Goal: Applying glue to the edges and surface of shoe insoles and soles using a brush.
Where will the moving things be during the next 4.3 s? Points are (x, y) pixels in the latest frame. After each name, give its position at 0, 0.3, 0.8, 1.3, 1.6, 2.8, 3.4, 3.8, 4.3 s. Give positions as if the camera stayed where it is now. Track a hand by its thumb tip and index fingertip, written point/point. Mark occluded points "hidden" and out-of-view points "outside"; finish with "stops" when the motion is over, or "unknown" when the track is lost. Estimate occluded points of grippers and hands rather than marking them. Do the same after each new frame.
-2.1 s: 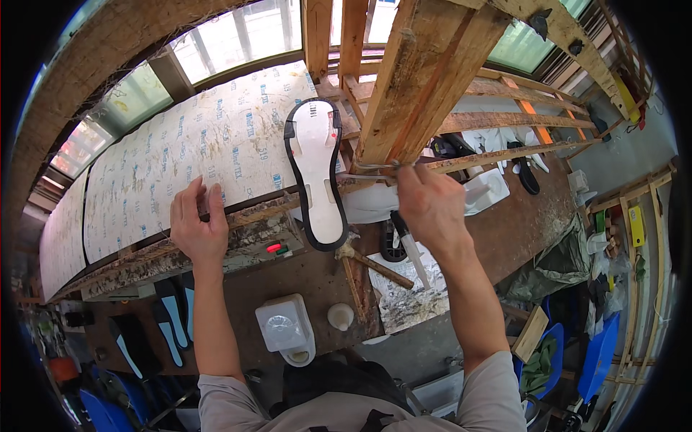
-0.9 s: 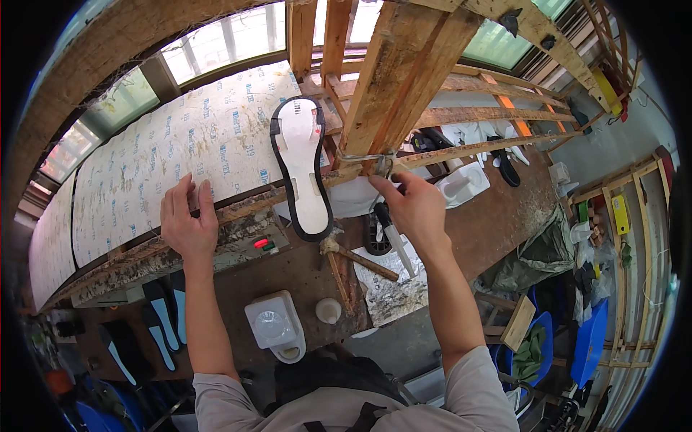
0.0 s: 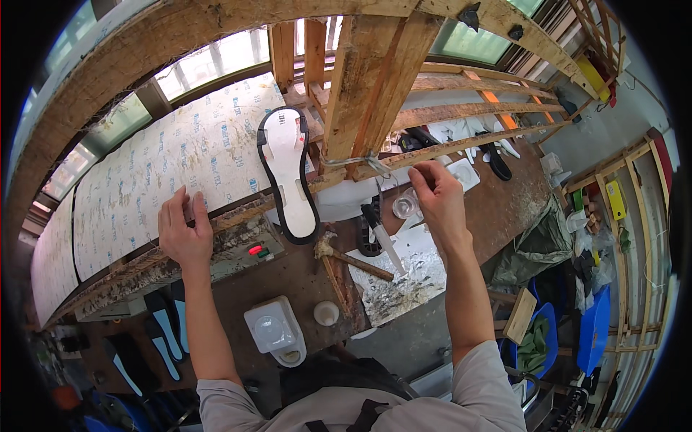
black-edged insole with white underside and blue top patch: (181, 321) (181, 321) (181, 321) (181, 321) (181, 321) (181, 321) (181, 321) (184, 306) (187, 348)
yellow glue brush: hidden hidden hidden hidden hidden (287, 362) (287, 362) (287, 362) (303, 370)
left hand: (197, 196)/(185, 189) (197, 195)/(186, 189) (198, 195)/(186, 189) (197, 195)/(187, 189) (199, 195)/(188, 189) (147, 354)/(141, 344) (181, 331)/(176, 326) (196, 309)/(181, 304) (198, 352)/(176, 332)
right hand: (412, 177)/(417, 163) (387, 174)/(393, 166) (397, 151)/(393, 138) (387, 181)/(394, 151) (411, 191)/(433, 162) (328, 384)/(331, 373) (317, 369)/(316, 361) (300, 339)/(311, 326) (306, 363)/(303, 357)

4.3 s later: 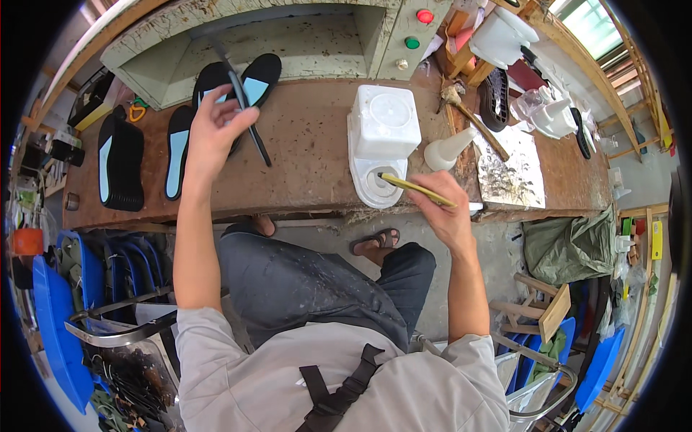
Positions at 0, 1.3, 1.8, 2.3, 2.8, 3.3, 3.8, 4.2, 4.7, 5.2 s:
black-edged insole with white underside and blue top patch: (242, 99) (308, 234) (260, 222) (318, 274) (324, 286) (343, 294) (354, 300) (357, 304) (360, 312) (362, 311)
yellow glue brush: (417, 189) (418, 198) (416, 199) (411, 319) (410, 368) (424, 378) (437, 366) (430, 359) (413, 370) (437, 361)
left hand: (253, 113)/(232, 91) (316, 230)/(293, 199) (309, 241)/(268, 201) (323, 247)/(312, 260) (316, 258)/(313, 267) (323, 278)/(325, 271) (334, 304)/(337, 278) (349, 335)/(350, 294) (352, 358)/(353, 306) (348, 351)/(351, 301)
right hand: (414, 193)/(417, 177) (413, 196)/(412, 191) (409, 198)/(409, 192) (421, 303)/(415, 287) (414, 355)/(402, 341) (430, 368)/(423, 346) (432, 353)/(439, 341) (422, 349)/(433, 339) (422, 368)/(425, 347) (446, 352)/(442, 335)

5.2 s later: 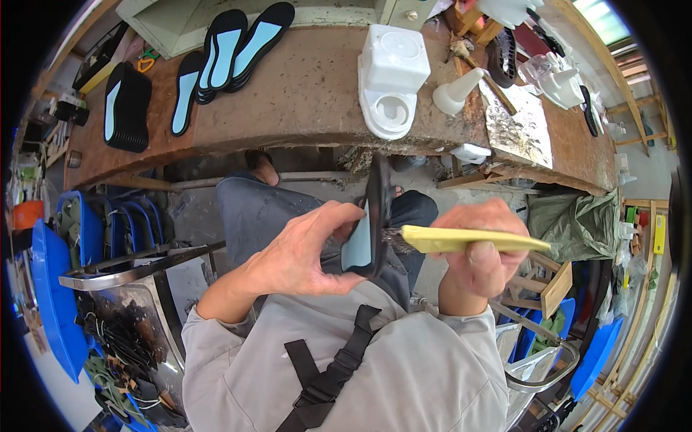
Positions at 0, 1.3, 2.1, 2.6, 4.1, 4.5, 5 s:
black-edged insole with white underside and blue top patch: (372, 221) (333, 204) (306, 161) (312, 155) (323, 173) (337, 180) (343, 191)
yellow glue brush: (467, 240) (445, 234) (444, 134) (414, 124) (446, 169) (477, 187) (493, 173)
left hand: (354, 277)/(361, 212) (308, 169)/(322, 199) (309, 201)/(316, 166) (309, 188)/(311, 155) (304, 257)/(314, 192) (316, 269)/(322, 208) (324, 264)/(332, 228)
right hand: (471, 251)/(465, 230) (438, 252)/(429, 229) (445, 134)/(440, 128) (406, 121)/(405, 121) (430, 197)/(438, 164) (448, 205)/(461, 171) (463, 178)/(478, 158)

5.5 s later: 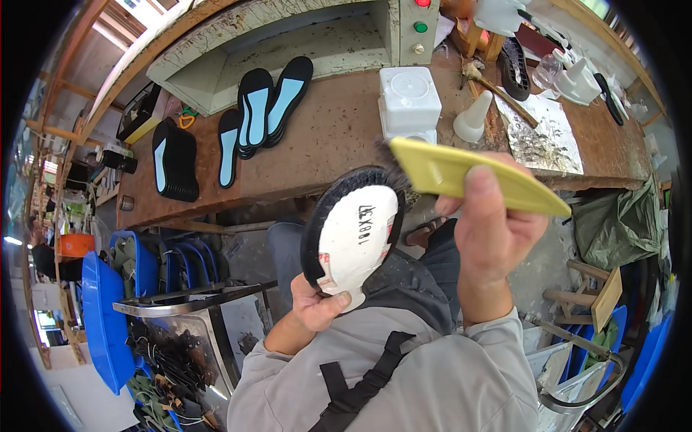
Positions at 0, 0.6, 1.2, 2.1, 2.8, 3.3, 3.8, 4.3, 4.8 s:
black-edged insole with white underside and blue top patch: (355, 235) (341, 240) (356, 219) (353, 224) (335, 210) (317, 196) (333, 197) (332, 219) (350, 231)
yellow glue brush: (474, 179) (472, 224) (397, 277) (448, 229) (446, 158) (440, 156) (420, 214) (428, 259) (439, 272)
left hand: (347, 298)/(348, 265) (330, 310)/(330, 250) (346, 305)/(357, 228) (336, 294)/(333, 217) (310, 208)/(341, 194) (310, 211)/(323, 185) (316, 196)/(329, 175) (310, 217)/(329, 187) (320, 211)/(344, 207)
right hand: (471, 190)/(466, 179) (478, 191)/(473, 174) (392, 287)/(389, 264) (442, 226)/(444, 205) (438, 158)/(438, 154) (432, 159)/(432, 158) (423, 210)/(419, 204) (421, 266)/(422, 248) (441, 282)/(435, 259)

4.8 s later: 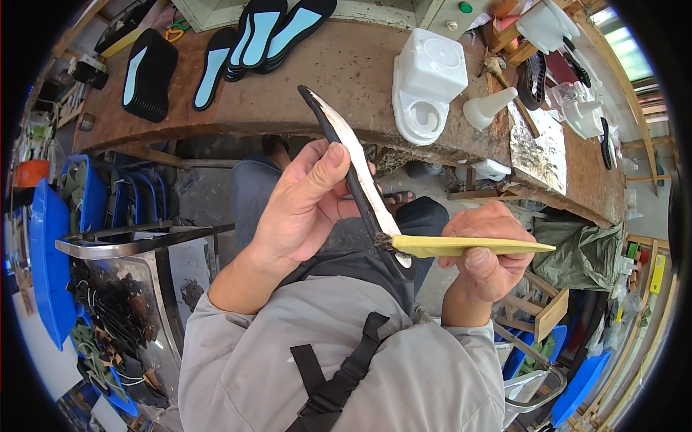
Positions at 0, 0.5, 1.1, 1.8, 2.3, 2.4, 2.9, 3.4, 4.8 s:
black-edged insole with white underside and blue top patch: (359, 178) (373, 195) (377, 204) (356, 176) (358, 196) (364, 200) (371, 205) (374, 211) (350, 160)
yellow glue brush: (467, 246) (477, 255) (483, 265) (460, 296) (470, 244) (472, 245) (480, 252) (482, 261) (451, 131)
left hand: (333, 146)/(354, 150) (339, 150)/(376, 161) (337, 156)/(388, 161) (326, 209)/(360, 127) (328, 162)/(352, 156) (330, 161)/(360, 162) (327, 159)/(379, 166) (329, 158)/(383, 166) (349, 149)/(343, 166)
right hand: (468, 258)/(463, 231) (480, 269)/(475, 242) (476, 281)/(478, 259) (454, 294)/(454, 270) (468, 256)/(463, 231) (469, 259)/(465, 233) (476, 270)/(472, 243) (482, 285)/(482, 250) (446, 129)/(443, 129)

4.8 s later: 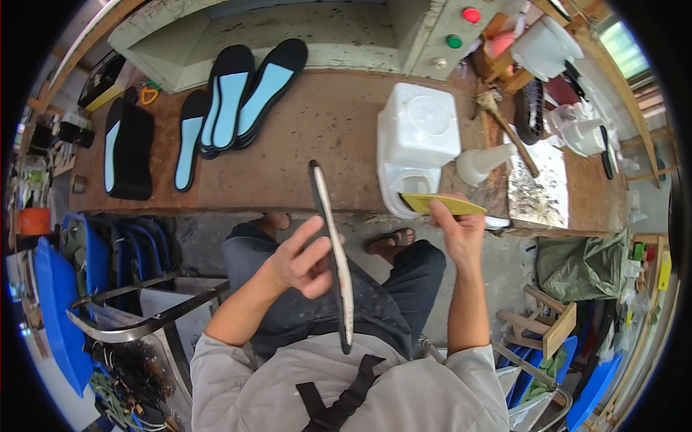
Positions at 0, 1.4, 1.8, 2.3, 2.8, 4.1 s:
black-edged insole with white underside and blue top patch: (335, 254) (364, 318) (318, 260) (352, 320) (345, 336) (347, 320)
yellow glue brush: (442, 204) (432, 280) (466, 286) (448, 372) (445, 381) (402, 392)
left hand: (335, 238)/(327, 267) (368, 292)/(360, 344) (290, 257)/(305, 220) (320, 290)/(354, 286) (326, 303)/(363, 308) (282, 336)/(371, 298)
right hand: (436, 203)/(434, 201) (436, 280)/(423, 267) (469, 284)/(461, 269) (440, 385)/(439, 369) (436, 396)/(442, 380) (395, 385)/(403, 385)

